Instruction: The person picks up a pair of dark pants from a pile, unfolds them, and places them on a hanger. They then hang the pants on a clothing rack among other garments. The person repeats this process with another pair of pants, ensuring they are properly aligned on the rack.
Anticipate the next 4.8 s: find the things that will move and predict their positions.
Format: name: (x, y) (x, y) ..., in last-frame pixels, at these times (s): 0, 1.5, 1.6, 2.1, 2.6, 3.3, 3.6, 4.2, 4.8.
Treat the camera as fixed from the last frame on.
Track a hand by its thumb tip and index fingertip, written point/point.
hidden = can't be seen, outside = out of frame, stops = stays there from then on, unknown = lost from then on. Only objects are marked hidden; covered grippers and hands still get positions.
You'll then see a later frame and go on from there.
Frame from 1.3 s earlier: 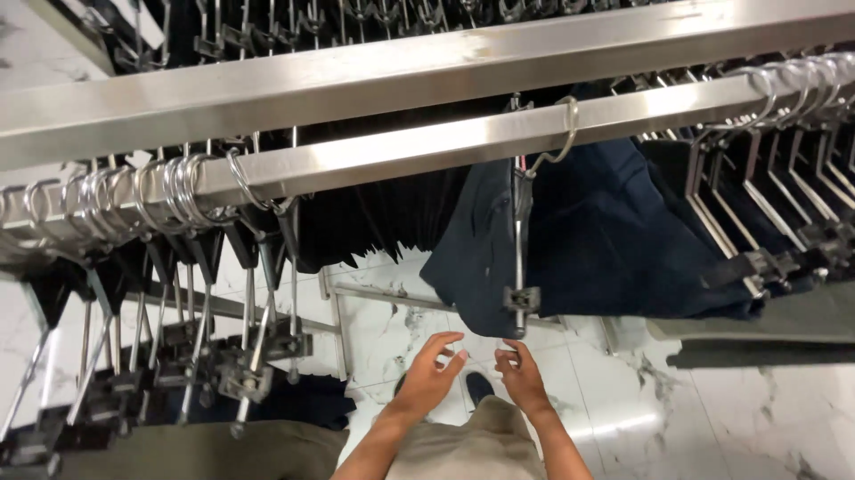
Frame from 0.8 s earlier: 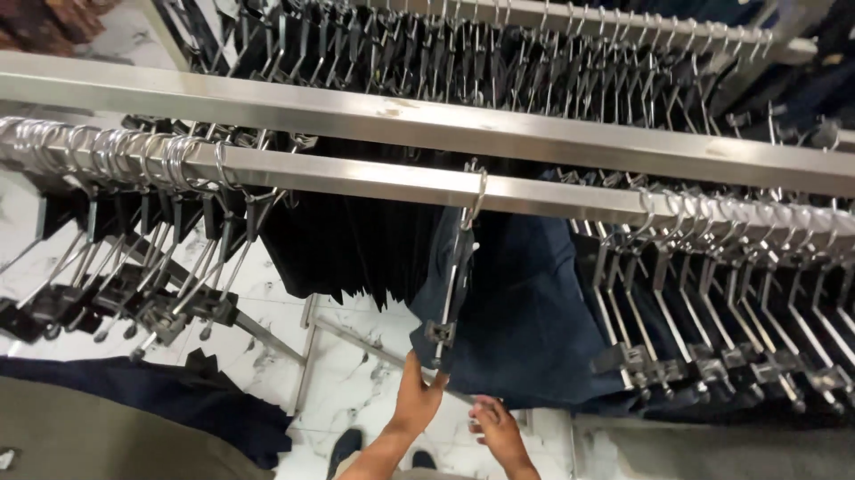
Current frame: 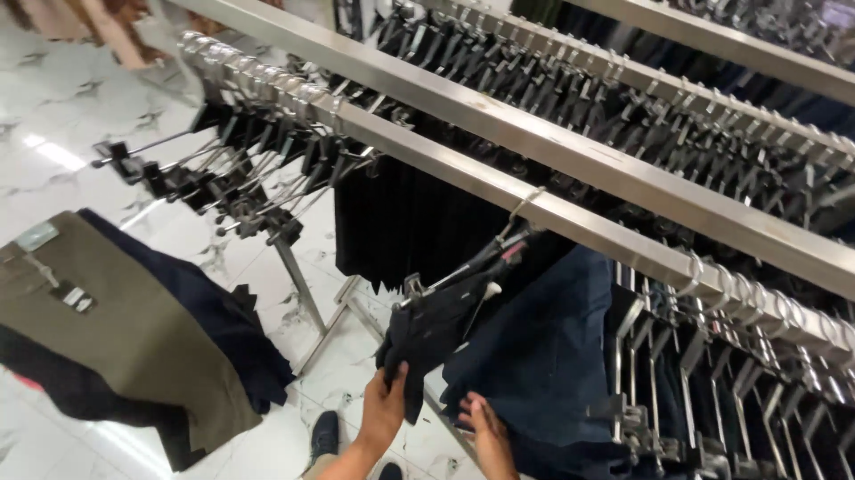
dark navy pants on a clip hanger: (434, 327) (432, 351) (427, 354) (419, 361) (403, 362) (405, 360) (420, 361) (416, 356) (417, 349)
left hand: (403, 364)/(401, 386) (344, 381)/(356, 401) (342, 384)/(351, 410) (331, 395)/(336, 371) (341, 409)/(336, 384) (357, 409)/(352, 384) (383, 414)/(373, 400) (363, 377)/(375, 382) (354, 378)/(359, 372)
right hand: (479, 403)/(470, 394) (493, 394)/(498, 395) (496, 397)/(499, 406) (483, 407)/(490, 417) (438, 422)/(459, 405) (426, 429)/(441, 407) (433, 425)/(442, 417) (418, 427)/(428, 416) (468, 391)/(470, 375)

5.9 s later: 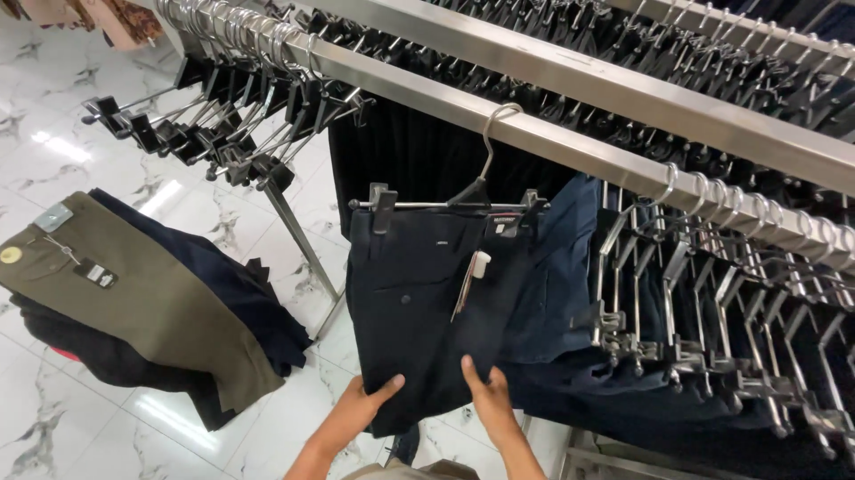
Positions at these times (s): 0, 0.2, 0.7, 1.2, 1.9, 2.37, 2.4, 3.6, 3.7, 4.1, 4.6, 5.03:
dark navy pants on a clip hanger: (430, 313) (428, 311) (443, 328) (453, 369) (462, 418) (459, 388) (455, 389) (526, 478) outside (537, 479) outside outside
left hand: (405, 371)/(395, 370) (377, 360)/(381, 366) (420, 409)/(429, 432) outside/(414, 460) outside outside outside outside outside outside outside outside
right hand: (467, 358)/(467, 361) (473, 375)/(471, 373) (497, 414)/(481, 419) outside/(490, 477) outside outside outside outside outside outside outside outside

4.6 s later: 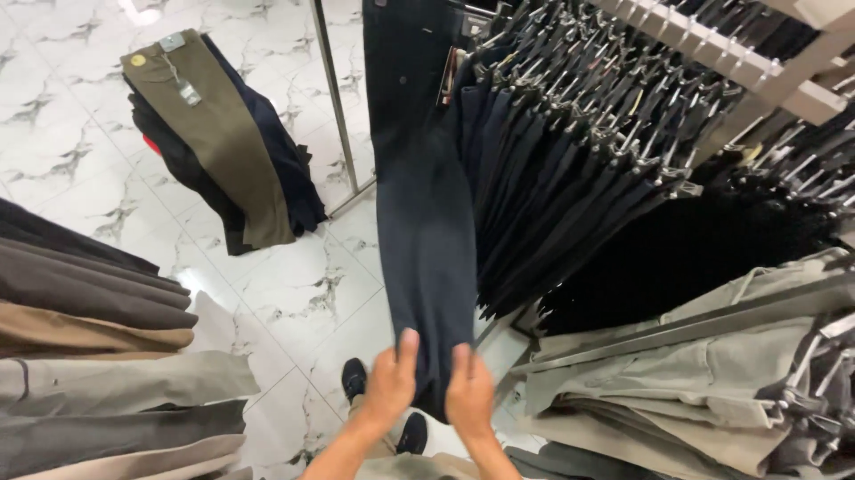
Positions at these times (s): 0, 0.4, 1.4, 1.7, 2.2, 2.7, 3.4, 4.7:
dark navy pants on a clip hanger: (425, 193) (433, 215) (409, 234) (406, 230) (404, 233) (406, 228) (417, 230) (424, 229)
left hand: (412, 331)/(414, 374) (413, 383)/(412, 387) (364, 402)/(372, 389) (354, 393)/(379, 392) (377, 406)/(394, 402) (369, 390)/(352, 426) (375, 393)/(359, 416) (372, 392)/(386, 386)
right hand: (462, 349)/(451, 366) (466, 371)/(458, 386) (422, 411)/(413, 408) (452, 405)/(442, 434) (443, 397)/(437, 434) (458, 404)/(451, 444) (457, 409)/(449, 392) (442, 412)/(437, 397)

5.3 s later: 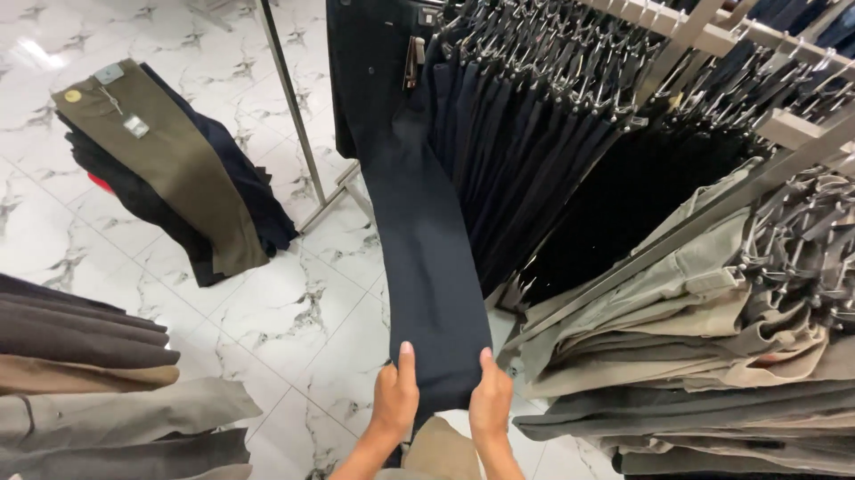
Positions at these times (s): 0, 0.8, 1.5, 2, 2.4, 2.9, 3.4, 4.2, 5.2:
dark navy pants on a clip hanger: (417, 207) (421, 182) (416, 172) (391, 150) (388, 145) (371, 145) (365, 137) (352, 132) (375, 133)
left hand: (409, 345)/(394, 386) (415, 304)/(410, 337) (425, 282)/(442, 282) (385, 250)/(388, 289) (348, 253)/(360, 249) (322, 226)/(311, 256) (304, 212)/(318, 241) (300, 199)/(279, 225) (347, 198)/(335, 229)
right hand: (487, 352)/(494, 385) (488, 297)/(480, 333) (472, 284)/(458, 288) (451, 259)/(434, 272) (401, 256)/(405, 254) (382, 245)/(375, 271) (380, 239)/(361, 260) (373, 229)/(356, 253) (431, 221)/(417, 248)

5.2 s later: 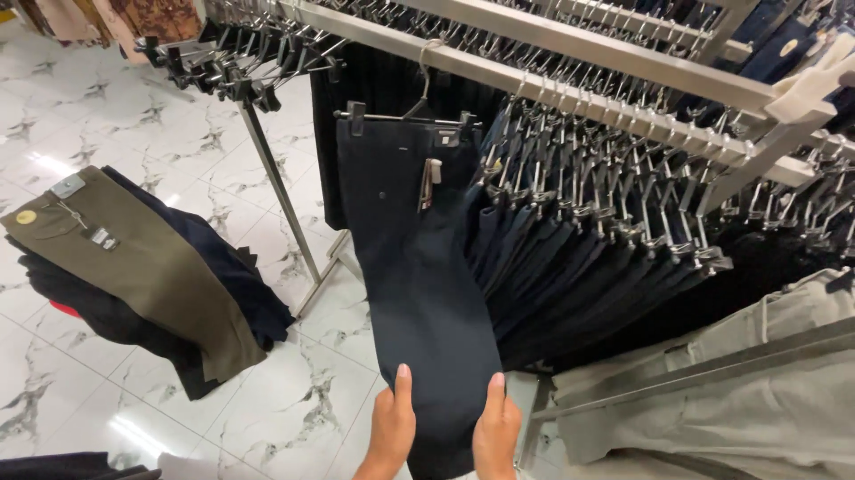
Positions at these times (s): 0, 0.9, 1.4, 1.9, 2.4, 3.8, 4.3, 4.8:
dark navy pants on a clip hanger: (421, 280) (422, 265) (416, 252) (396, 234) (399, 232) (395, 218) (404, 222) (404, 221)
left hand: (403, 366)/(395, 409) (430, 356)/(433, 371) (404, 332)/(409, 327) (376, 288)/(381, 307) (347, 291)/(351, 281) (352, 240)/(361, 254) (357, 249)/(365, 246) (356, 227)/(356, 224)
right hand: (501, 377)/(491, 413) (486, 363)/(472, 398) (479, 351)/(470, 340) (429, 303)/(419, 335) (415, 311)/(418, 295) (421, 268)/(404, 292) (427, 278)/(438, 268) (442, 261)/(450, 271)

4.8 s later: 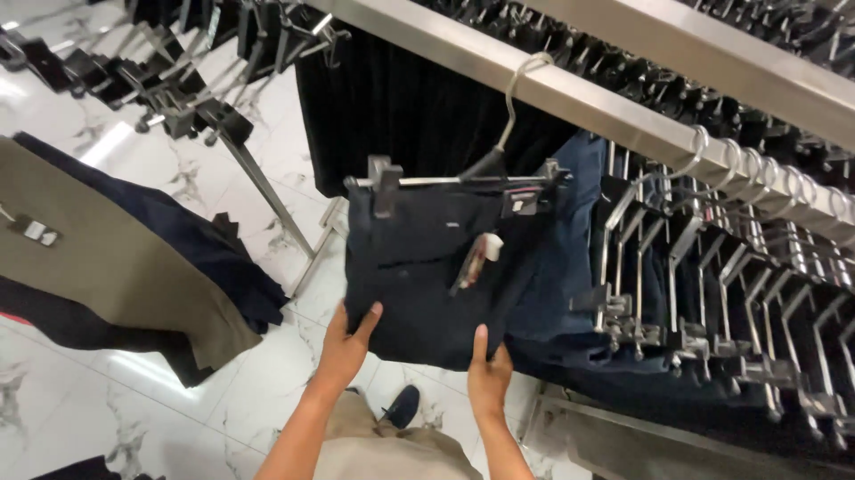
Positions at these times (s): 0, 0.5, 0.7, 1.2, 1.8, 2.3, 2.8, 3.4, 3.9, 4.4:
dark navy pants on a clip hanger: (434, 273) (425, 215) (426, 212) (434, 222) (477, 241) (474, 242) (468, 260) (466, 252) (500, 268) (525, 274)
left hand: (376, 303)/(372, 282) (381, 276)/(383, 271) (386, 276)/(383, 276) (338, 302)/(347, 303) (274, 297)/(283, 304) (294, 290)/(303, 303) (253, 282)/(263, 287) (250, 274)/(260, 281) (260, 283)/(269, 288) (269, 290)/(279, 293)
right hand: (484, 328)/(487, 325) (442, 355)/(437, 358) (417, 334)/(413, 333) (387, 259)/(437, 263) (414, 271)/(419, 278) (384, 251)/(395, 270) (368, 286)/(391, 279) (457, 325)/(459, 306) (451, 313)/(462, 316) (429, 316)/(451, 315)

